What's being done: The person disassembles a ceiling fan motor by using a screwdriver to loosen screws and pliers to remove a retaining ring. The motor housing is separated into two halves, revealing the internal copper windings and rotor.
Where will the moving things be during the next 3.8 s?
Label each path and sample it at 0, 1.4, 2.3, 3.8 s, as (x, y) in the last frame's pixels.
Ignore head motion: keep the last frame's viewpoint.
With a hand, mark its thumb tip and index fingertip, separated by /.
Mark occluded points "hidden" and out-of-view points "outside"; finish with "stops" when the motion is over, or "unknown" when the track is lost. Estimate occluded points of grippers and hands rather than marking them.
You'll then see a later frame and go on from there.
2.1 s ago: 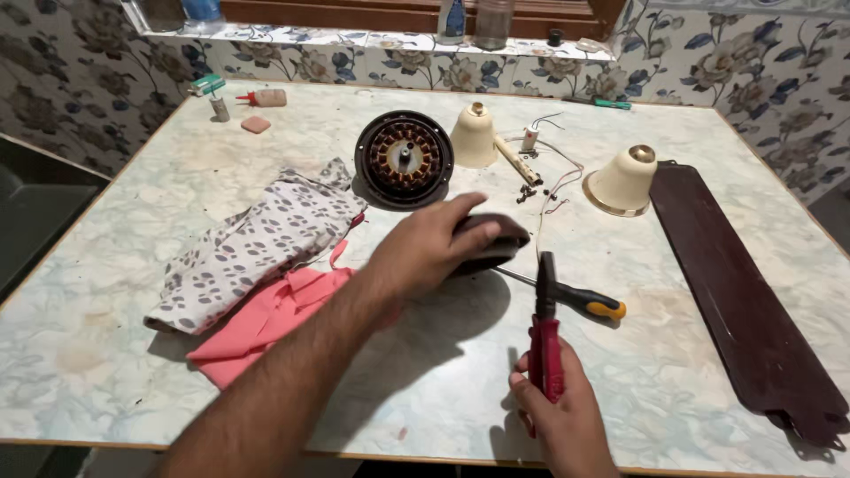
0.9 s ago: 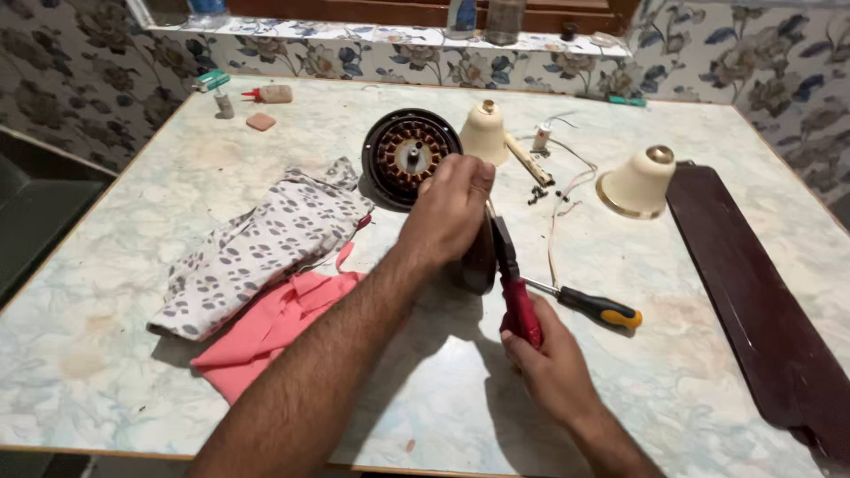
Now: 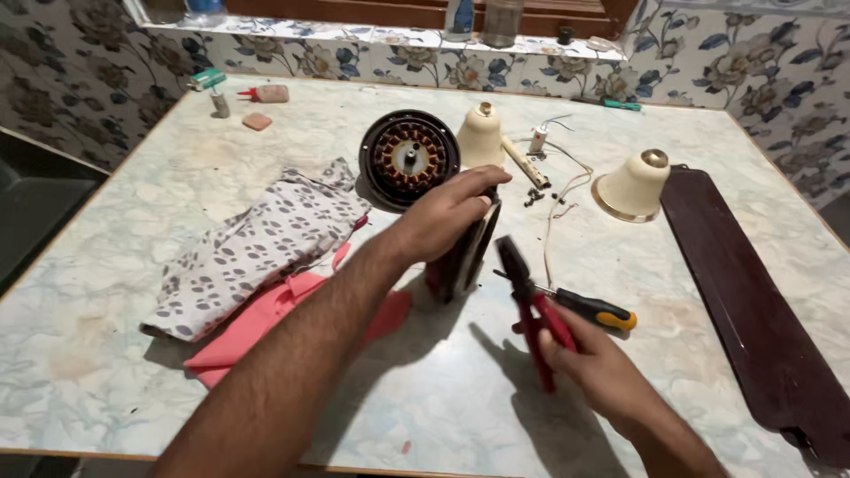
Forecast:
dark round motor housing cover: (461, 250) (485, 249) stops
red-handled pliers: (534, 308) (531, 313) (559, 317) (531, 317)
left hand: (484, 203)/(506, 175) (536, 192)/(507, 192) (536, 198)/(527, 208) (531, 200)/(522, 209)
right hand: (538, 330)/(531, 309) (521, 356)/(512, 319) (558, 350)/(537, 309) (527, 359)/(505, 305)

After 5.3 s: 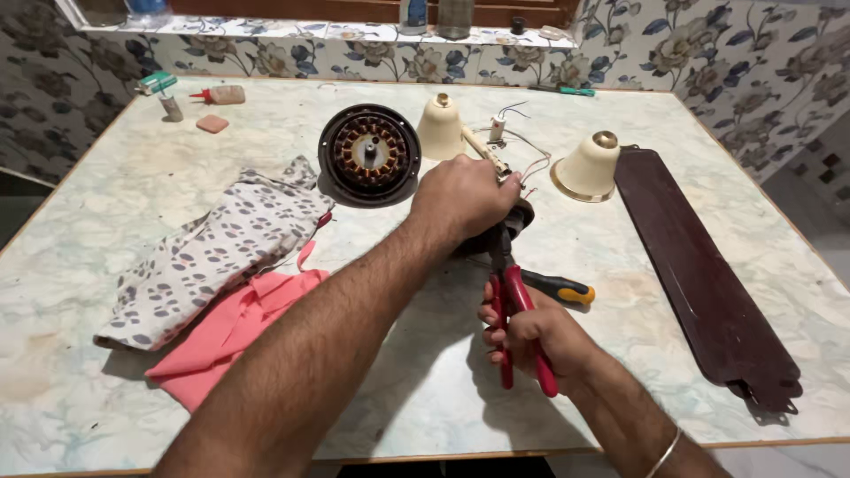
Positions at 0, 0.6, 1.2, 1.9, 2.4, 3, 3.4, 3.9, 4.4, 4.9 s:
dark round motor housing cover: (486, 230) (484, 224) (490, 227) (436, 250) (435, 252) (439, 253) (436, 255) (436, 253) stops
red-handled pliers: (514, 299) (503, 294) (506, 303) (489, 297) (516, 207) (526, 215) (518, 214) (501, 211) stops
black and yellow screwdriver: (542, 283) (542, 283) (542, 283) (542, 283) (542, 283) (542, 283) (542, 283) (551, 267) (480, 243) (432, 247)
left hand: (518, 178)/(483, 197) (501, 167)/(470, 191) (505, 175)/(474, 193) (412, 214)/(379, 234) (399, 227)/(401, 210) (406, 233)/(402, 215) (407, 227)/(414, 209) (391, 200)/(415, 210) (397, 204)/(409, 210) (394, 203)/(406, 207)
right hand: (516, 342)/(489, 293) (496, 333)/(485, 294) (499, 343)/(487, 303) (489, 372)/(487, 332) (525, 253)/(530, 219) (529, 250)/(540, 217) (536, 253)/(539, 227) (575, 287)/(577, 270) (497, 260)/(512, 250) (458, 266)/(467, 253)

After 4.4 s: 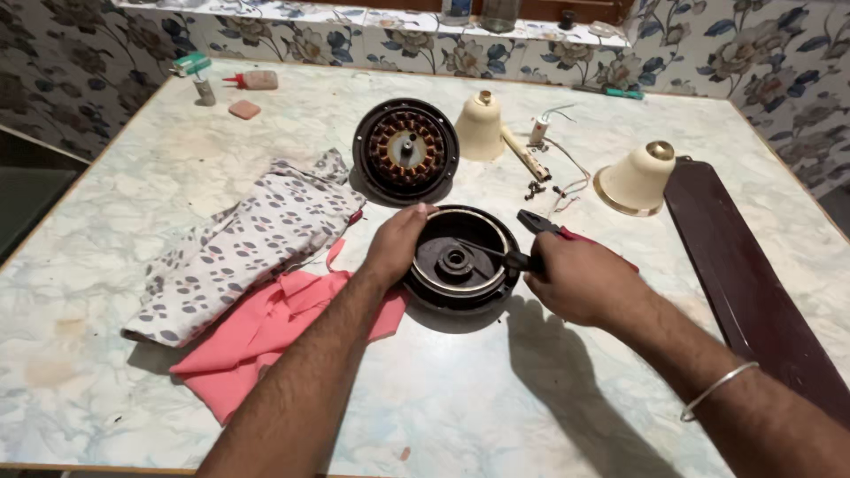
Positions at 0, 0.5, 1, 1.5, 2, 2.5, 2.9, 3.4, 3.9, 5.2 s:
black and yellow screwdriver: (518, 262) (466, 264) (467, 269) (472, 273) (470, 271) (531, 260) (558, 300) (591, 300) (621, 267) (575, 252)
left hand: (420, 207)/(431, 212) (418, 206)/(429, 210) (417, 206)/(432, 213) (420, 204)/(436, 210) (418, 205)/(434, 212) (420, 208)/(434, 214) (422, 208)/(434, 215) (423, 211)/(432, 213) (430, 231)/(433, 210) (424, 232)/(430, 213)
right hand: (529, 275)/(545, 265) (487, 280)/(496, 266) (471, 297)/(492, 284) (475, 296)/(489, 276) (473, 290)/(485, 270) (565, 254)/(563, 254) (580, 314)/(582, 291) (602, 329)/(603, 300) (632, 289)/(619, 268) (551, 270)/(557, 258)

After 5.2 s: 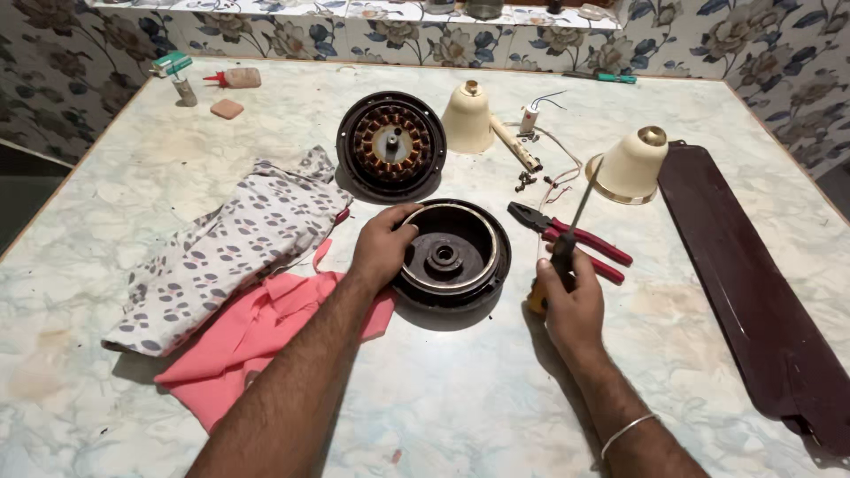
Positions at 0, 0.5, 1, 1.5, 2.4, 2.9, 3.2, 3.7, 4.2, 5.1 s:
dark round motor housing cover: (449, 255) (450, 255) (456, 243) (484, 254) (478, 242) (471, 243) (461, 237) (449, 226) (452, 231) (457, 231)
black and yellow screwdriver: (564, 247) (555, 248) (545, 248) (550, 251) (527, 291) (515, 270) (511, 274) (503, 285) (515, 258) (500, 253)
left hand: (412, 229)/(418, 210) (413, 229)/(422, 205) (452, 197)/(469, 185) (546, 240)/(526, 196) (536, 203)/(499, 200) (528, 195)/(495, 193) (514, 187)/(486, 193) (494, 173)/(469, 174) (494, 191)/(476, 179) (508, 203)/(494, 186)
right hand: (542, 265)/(548, 252) (539, 267)/(547, 251) (536, 267)/(547, 240) (542, 269)/(554, 240) (532, 308)/(533, 283) (523, 286)/(517, 272) (521, 291)/(527, 276) (496, 305)/(507, 278) (519, 269)/(523, 252) (499, 267)/(510, 252)

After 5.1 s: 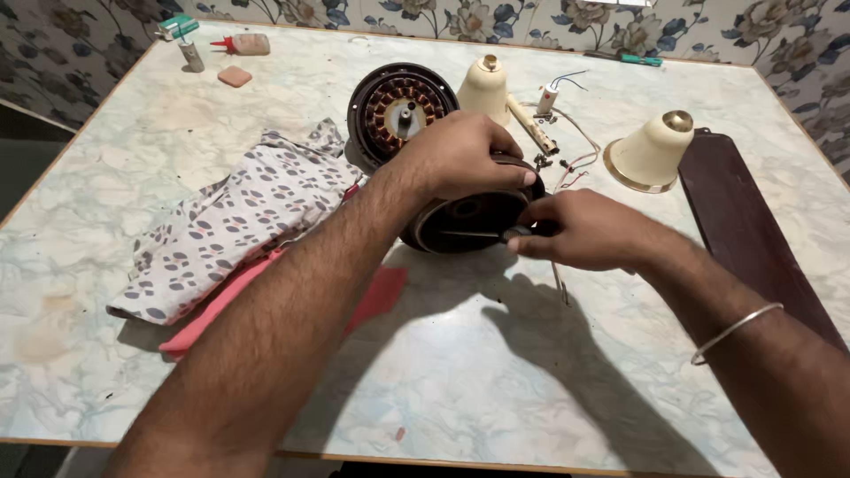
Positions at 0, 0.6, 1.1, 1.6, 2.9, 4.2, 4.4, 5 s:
dark round motor housing cover: (471, 210) (472, 208) (469, 207) (471, 205) (463, 208) (462, 237) stops
black and yellow screwdriver: (515, 235) (505, 237) (502, 228) (518, 244) (553, 293) (590, 278) (586, 281) (609, 303)
left hand: (528, 183)/(513, 164) (528, 174)/(515, 160) (520, 172)/(512, 158) (525, 175)/(510, 157) (477, 137)/(485, 131) (474, 278)/(464, 275) (475, 278)/(462, 288) (485, 305)/(463, 280)
right hand: (513, 249)/(525, 234) (498, 244)/(523, 242) (503, 255)/(557, 238) (514, 267)/(554, 226) (562, 309)/(572, 268) (587, 298)/(607, 275) (583, 304)/(601, 279) (527, 259)/(540, 245)

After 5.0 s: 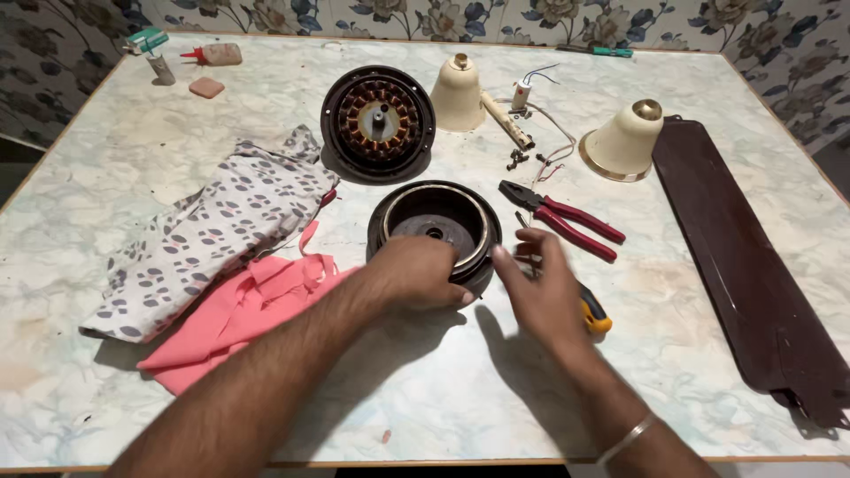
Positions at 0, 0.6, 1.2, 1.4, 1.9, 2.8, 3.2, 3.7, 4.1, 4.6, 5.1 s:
dark round motor housing cover: (434, 236) (436, 232) (435, 234) (437, 234) (435, 234) (438, 233) (442, 233) (466, 208) (472, 201) (452, 205) (466, 193)
left hand: (465, 300)/(444, 277) (481, 284)/(464, 264) (481, 289)/(458, 271) (477, 286)/(460, 272) (476, 284)/(471, 274) (475, 250)/(467, 217) (377, 167)/(393, 191) (391, 166)/(430, 181) (463, 191)/(456, 158) (452, 157)/(469, 131) (485, 123)/(464, 107)
right hand: (503, 251)/(515, 237) (500, 221)/(495, 221) (502, 225)/(498, 223) (502, 225)/(498, 225) (502, 227)/(500, 227) (506, 225)/(499, 228) (509, 222)/(504, 212) (552, 178)/(517, 169) (536, 147)/(490, 155) (482, 175)/(482, 164) (489, 183)/(471, 201)

